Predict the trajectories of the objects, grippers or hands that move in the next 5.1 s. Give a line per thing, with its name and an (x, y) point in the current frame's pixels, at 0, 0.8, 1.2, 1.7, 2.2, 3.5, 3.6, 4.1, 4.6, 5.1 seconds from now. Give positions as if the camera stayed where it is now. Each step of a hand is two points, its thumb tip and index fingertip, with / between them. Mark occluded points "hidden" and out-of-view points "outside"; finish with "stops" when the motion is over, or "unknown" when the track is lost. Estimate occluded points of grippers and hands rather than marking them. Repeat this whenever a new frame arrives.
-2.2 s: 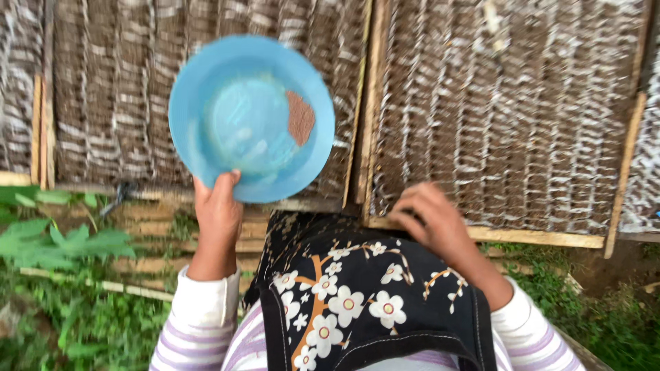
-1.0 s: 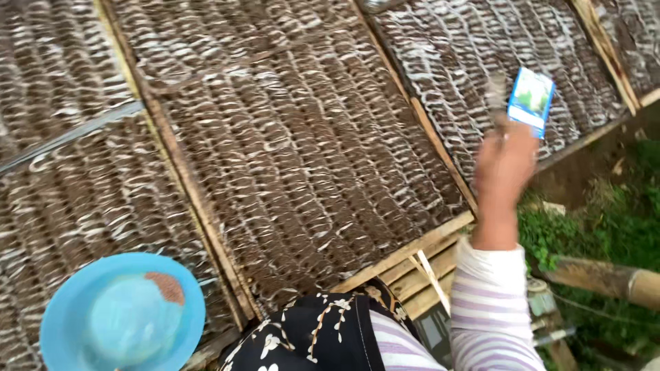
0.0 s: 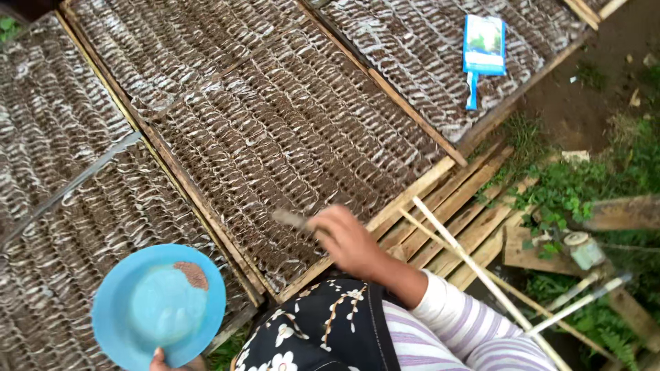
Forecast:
blue plastic bowl with seeds: (159, 308) (160, 307) (139, 320) (164, 225) (151, 184) (174, 238) (177, 246) (177, 292) (179, 343) (186, 360)
small wooden stick: (297, 222) (345, 217) (395, 146) (419, 90) (449, 124) (390, 10) outside (213, 87) (267, 194) (349, 153)
left hand: (160, 355)/(153, 347) (156, 362)/(152, 350) (155, 366)/(149, 354) (185, 266)/(162, 268) (169, 219)/(147, 220) (200, 263)/(174, 267) (200, 275)/(176, 278) (206, 324)/(186, 332) outside outside
right hand: (319, 236)/(312, 231) (336, 253)/(331, 239) (393, 178)/(391, 170) (429, 118)/(423, 111) (449, 132)/(444, 133) (375, 17)/(373, 19) outside (208, 94)/(196, 92) (275, 203)/(287, 207) (355, 160)/(360, 169)

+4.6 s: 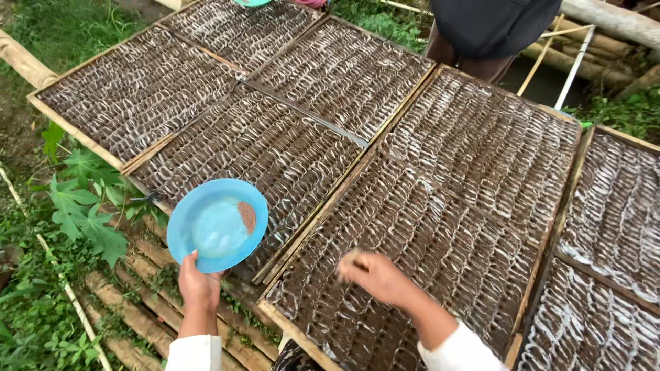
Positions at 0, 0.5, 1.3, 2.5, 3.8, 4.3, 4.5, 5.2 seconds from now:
blue plastic bowl with seeds: (218, 225) (206, 235) (196, 231) (184, 124) (238, 143) (238, 150) (234, 162) (232, 193)
small wooden stick: (349, 262) (415, 334) (410, 342) (331, 287) (337, 303) stops
left hand: (195, 258)/(193, 249) (179, 270)/(181, 257) (183, 270)/(180, 255) (149, 139)/(161, 134) (198, 144)/(214, 134) (199, 146)/(215, 141) (193, 156)/(209, 152) (186, 186)/(189, 188)
right hand: (342, 274)/(342, 286) (410, 342)/(403, 351) (412, 356)/(399, 352) (307, 289)/(328, 287) outside (157, 362)/(189, 335) (153, 340)/(184, 324) (193, 299)/(200, 294)

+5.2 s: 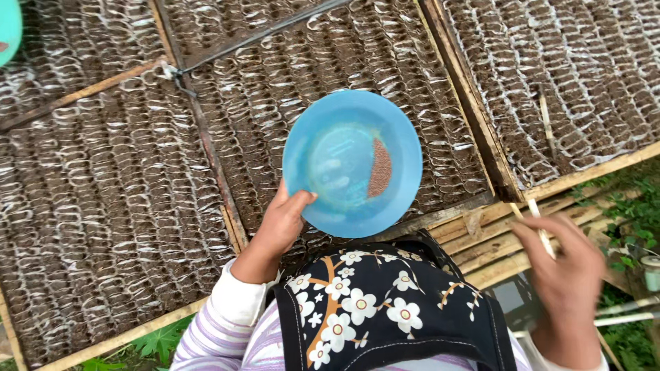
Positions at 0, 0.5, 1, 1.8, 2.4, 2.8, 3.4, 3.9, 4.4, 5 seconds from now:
blue plastic bowl with seeds: (353, 163) (369, 166) (366, 161) (348, 183) (343, 156) (336, 159) (343, 160) (386, 160) (389, 159) (366, 156)
left hand: (306, 211)/(313, 208) (330, 201)/(329, 161) (328, 195)/(329, 158) (305, 223)/(298, 201) (316, 210)/(307, 189) (306, 212)/(297, 192) (309, 204)/(301, 184) (346, 201)/(345, 174) (354, 195)/(352, 170) (332, 198)/(331, 177)
right hand: (507, 242)/(508, 232) (388, 189)/(396, 156) (394, 176)/(397, 172) (404, 188)/(406, 192) (487, 196)/(490, 190) (486, 190)/(491, 187) (486, 180)/(488, 178) (445, 177)/(444, 169) (418, 169)/(424, 167) (482, 173)/(483, 171)

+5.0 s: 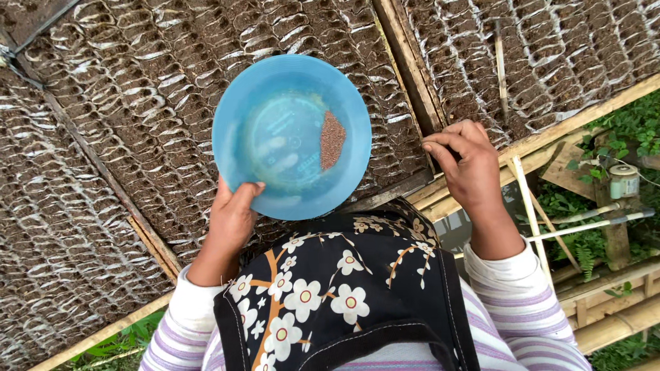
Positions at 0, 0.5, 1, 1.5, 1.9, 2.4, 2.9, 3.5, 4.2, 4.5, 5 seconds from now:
blue plastic bowl with seeds: (292, 137) (315, 139) (304, 138) (297, 134) (316, 139) (313, 139) (293, 134) (272, 128) (273, 130) (275, 129) (282, 130)
left hand: (257, 196)/(252, 170) (273, 191)/(270, 159) (264, 191)/(259, 163) (257, 189)/(252, 164) (275, 193)/(272, 160) (275, 190)/(272, 156) (262, 185)/(251, 160) (239, 192)/(226, 172) (239, 194)/(227, 175) (238, 194)/(228, 174) (250, 189)/(241, 166)
right hand: (426, 149)/(428, 145) (369, 153)/(370, 146) (361, 137)/(368, 152) (423, 136)/(424, 132) (368, 151)/(367, 141) (339, 156)/(345, 155) (405, 124)/(411, 120) (420, 128)/(422, 126) (422, 128)/(421, 127) (420, 123)/(416, 122) (414, 113)/(410, 111)

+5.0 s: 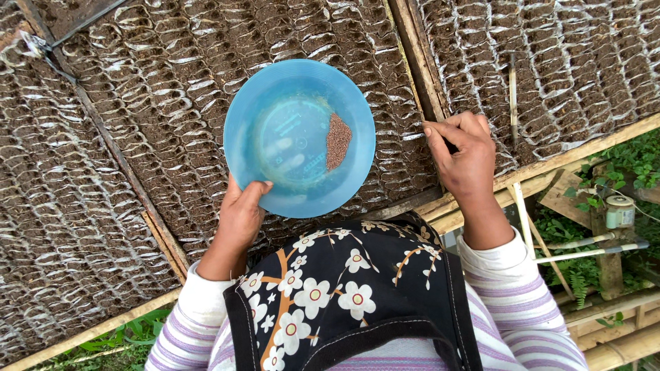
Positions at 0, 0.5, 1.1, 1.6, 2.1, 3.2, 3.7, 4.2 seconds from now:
blue plastic bowl with seeds: (299, 138) (327, 142) (298, 140) (295, 135) (302, 133) (272, 131) stops
left hand: (264, 192)/(257, 170) (287, 195)/(286, 164) (258, 197)/(254, 168) (257, 192)/(251, 168) (267, 189)/(261, 161) (246, 194)/(231, 166) (236, 187)/(219, 164) (238, 190)/(224, 169)
right hand: (429, 132)/(425, 129) (367, 153)/(368, 145) (416, 129)/(420, 130) (422, 117)/(421, 116) (402, 117)/(401, 115) (429, 109)/(431, 106) (410, 100)/(419, 98) (408, 94)/(416, 92)

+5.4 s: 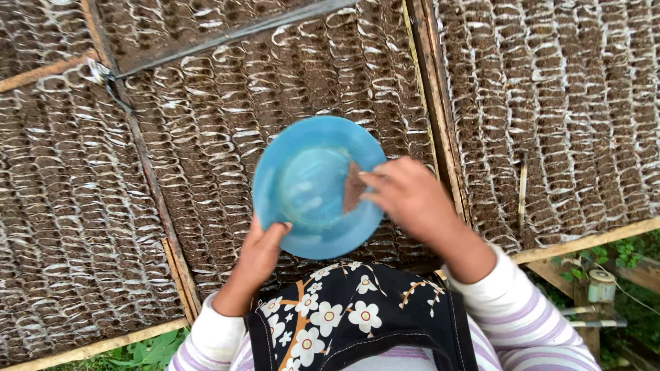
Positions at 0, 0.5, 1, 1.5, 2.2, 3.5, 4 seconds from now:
blue plastic bowl with seeds: (321, 187) (322, 194) (300, 180) (297, 178) (322, 181) (315, 170) (329, 171)
left hand: (282, 232)/(281, 209) (282, 240)/(282, 220) (272, 231)/(272, 207) (271, 228)/(269, 202) (281, 229)/(281, 203) (281, 216)/(278, 202) (295, 212)/(292, 193)
right hand: (371, 191)/(368, 179) (357, 206)/(351, 204) (428, 148)/(432, 143) (433, 138)/(433, 135) (366, 185)/(362, 177) (424, 108)/(429, 109) (363, 176)/(367, 154)

